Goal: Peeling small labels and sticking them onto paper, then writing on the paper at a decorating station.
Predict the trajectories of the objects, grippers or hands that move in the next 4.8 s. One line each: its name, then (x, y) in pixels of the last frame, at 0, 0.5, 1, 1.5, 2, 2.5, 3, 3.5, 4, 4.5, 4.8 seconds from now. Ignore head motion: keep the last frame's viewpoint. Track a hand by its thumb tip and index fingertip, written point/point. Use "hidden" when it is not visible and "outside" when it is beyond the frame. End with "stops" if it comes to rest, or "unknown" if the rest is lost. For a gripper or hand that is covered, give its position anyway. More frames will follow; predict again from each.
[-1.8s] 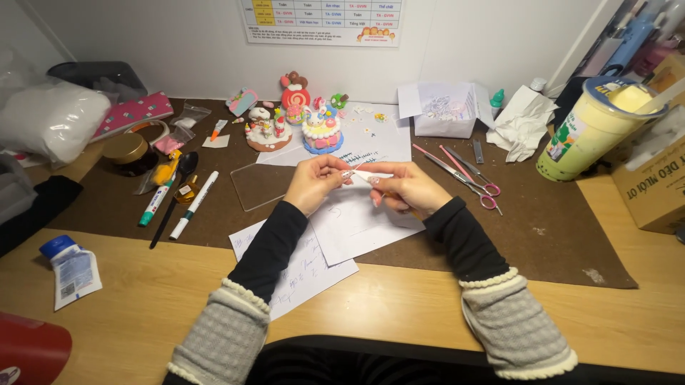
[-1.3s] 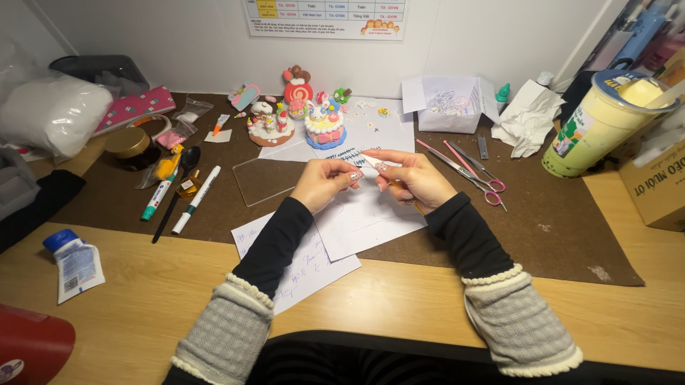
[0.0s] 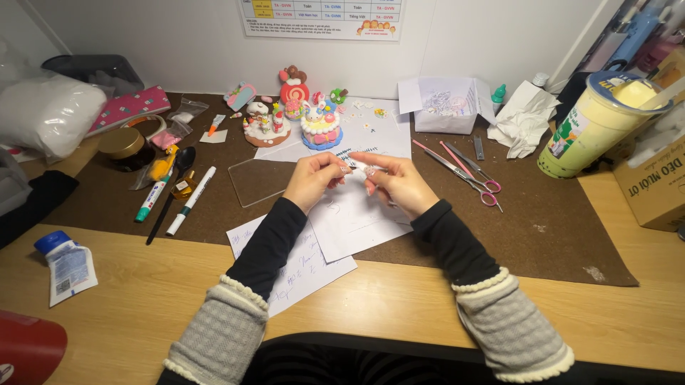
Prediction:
small white clay piece: (361, 172) (360, 170) (362, 166) (364, 162) (357, 169) (394, 152) (370, 176) (386, 176) (400, 176) (388, 187) (377, 195)
left hand: (344, 170)/(350, 168) (342, 167)/(348, 166) (345, 169)/(351, 170) (341, 175)/(346, 171) (344, 168)/(351, 166) (335, 171)/(341, 173) (339, 178)/(345, 180) (322, 200)/(318, 205) (312, 201)/(312, 197) (301, 165)/(301, 165) (307, 165)/(308, 166)
right hand: (369, 173)/(355, 154) (368, 177)/(357, 152) (396, 158)/(376, 137) (374, 169)/(358, 148) (367, 174)/(350, 155) (404, 150)/(384, 119) (373, 175)/(351, 160) (396, 151)/(374, 129) (402, 172)/(382, 163) (395, 193)/(382, 182) (380, 193)/(358, 185)

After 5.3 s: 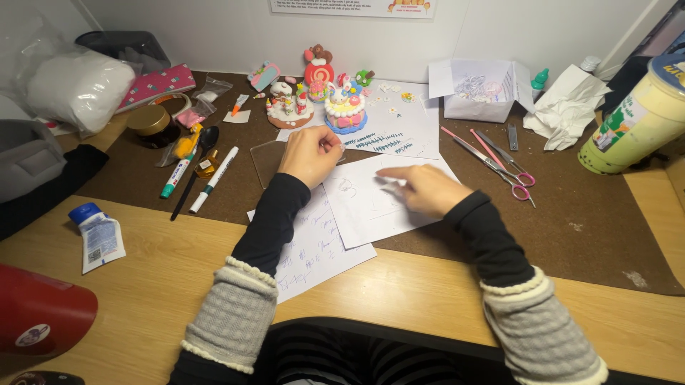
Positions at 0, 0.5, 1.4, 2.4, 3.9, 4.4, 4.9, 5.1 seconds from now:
small white clay piece: (393, 185) (391, 176) (387, 163) (403, 145) (385, 155) hidden hidden hidden
left hand: (336, 150)/(338, 150) (341, 154)/(343, 153) (370, 154)/(375, 152) (369, 160)/(376, 160) (368, 158)/(374, 159) (354, 163)/(358, 166) (335, 192)/(330, 193) (331, 185)/(322, 184)
right hand: (394, 187)/(372, 172) (394, 179)/(381, 171) (396, 169)/(377, 149) (400, 145)/(390, 124) (394, 161)/(374, 139) (436, 134)/(415, 104) (436, 137)/(415, 110) (428, 151)/(409, 137)

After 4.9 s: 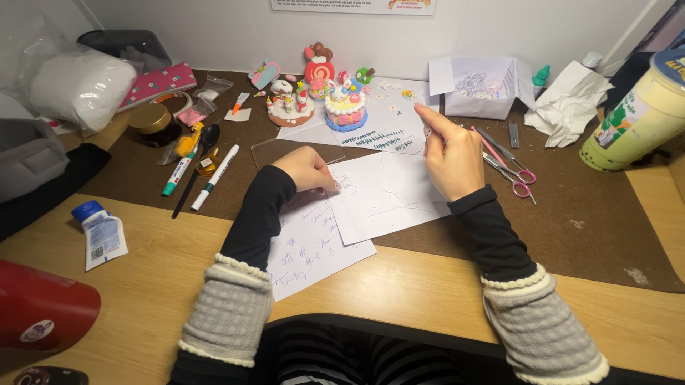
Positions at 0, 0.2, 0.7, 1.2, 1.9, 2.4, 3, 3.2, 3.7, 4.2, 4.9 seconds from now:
small white clay piece: hidden hidden (397, 181) (399, 175) (427, 155) (427, 155) (431, 157) (430, 157) (430, 158) (430, 161) (426, 166)
left hand: (335, 190)/(331, 191) (331, 183)/(322, 182) (341, 157)/(340, 155) (346, 159)/(347, 157) (388, 197)/(388, 197) (386, 172)/(385, 172) (385, 201)/(383, 196) (385, 201)/(382, 196) (386, 201)/(384, 195) (392, 159)/(387, 159) (400, 168)/(391, 167)
right hand: (436, 134)/(415, 107) (429, 149)/(409, 135) (401, 184)/(383, 166) (401, 174)/(384, 165) (433, 162)/(421, 149) (433, 162)/(423, 150) (436, 162)/(426, 152) (437, 162)/(427, 151) (436, 164)/(426, 152) (434, 165)/(425, 156) (430, 170)/(423, 160)

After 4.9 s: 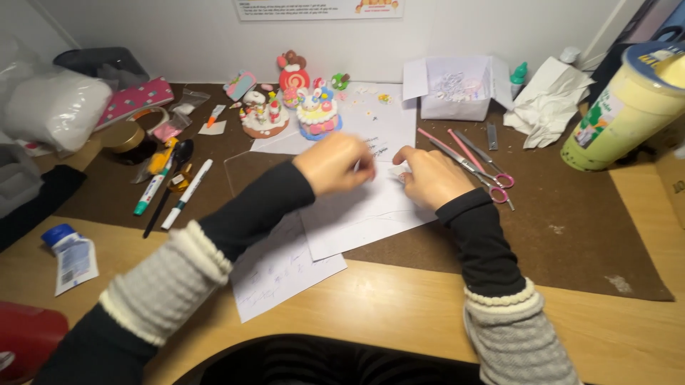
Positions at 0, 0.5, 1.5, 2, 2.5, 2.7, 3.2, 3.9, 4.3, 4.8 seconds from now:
small white clay piece: (401, 171) (404, 173) (402, 173) (404, 173) (404, 172) (402, 173) (404, 172) (443, 168) hidden hidden
left hand: (373, 175)/(364, 174) (356, 210)/(355, 209) (358, 205)/(354, 204) (359, 206)/(354, 206) (355, 204)/(352, 203) (358, 206)/(355, 206) (356, 204)/(351, 205) (232, 192)/(237, 213) outside outside
right hand: (405, 176)/(399, 165) (408, 177)/(402, 167) (408, 178)/(404, 168) (409, 178)/(404, 168) (407, 178)/(403, 168) (407, 178)/(403, 168) (408, 178)/(403, 167) (437, 173)/(427, 163) unknown

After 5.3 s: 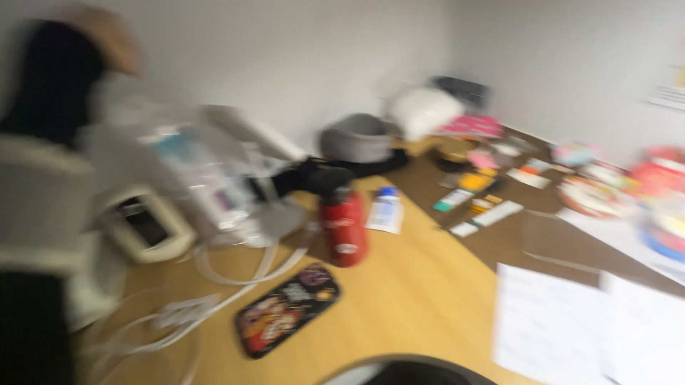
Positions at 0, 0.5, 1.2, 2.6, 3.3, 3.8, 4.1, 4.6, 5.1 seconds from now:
left hand: (197, 102)/(201, 98) (644, 303)/(629, 276) outside outside outside outside outside outside outside

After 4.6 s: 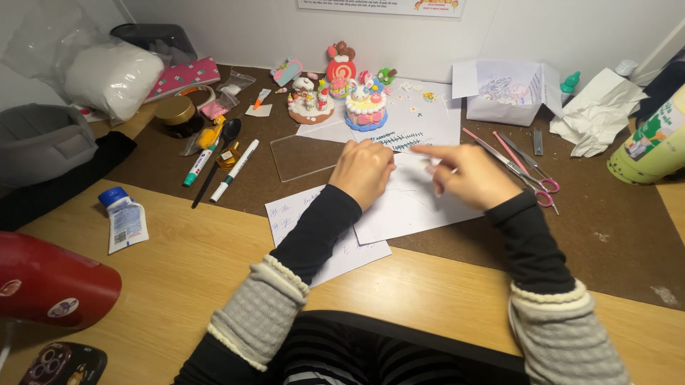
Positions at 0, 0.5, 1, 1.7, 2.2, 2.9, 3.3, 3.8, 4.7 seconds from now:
small white clay piece: (430, 166) (417, 176) (414, 164) (451, 121) (414, 159) (431, 139) (428, 147) (442, 138) (452, 136)
left hand: (389, 164)/(389, 165) (400, 170)/(399, 168) (404, 161)/(411, 167) (395, 156)/(403, 159) (400, 160)/(407, 162) (396, 157)/(404, 160) (393, 157)/(400, 161) (351, 164)/(356, 167) (380, 169)/(384, 161)
right hand: (435, 166)/(416, 148) (424, 174)/(405, 165) (424, 165)/(403, 147) (456, 134)/(445, 103) (424, 160)/(405, 142) (438, 147)/(423, 119) (434, 150)/(414, 130) (449, 139)/(431, 117) (457, 136)/(441, 117)

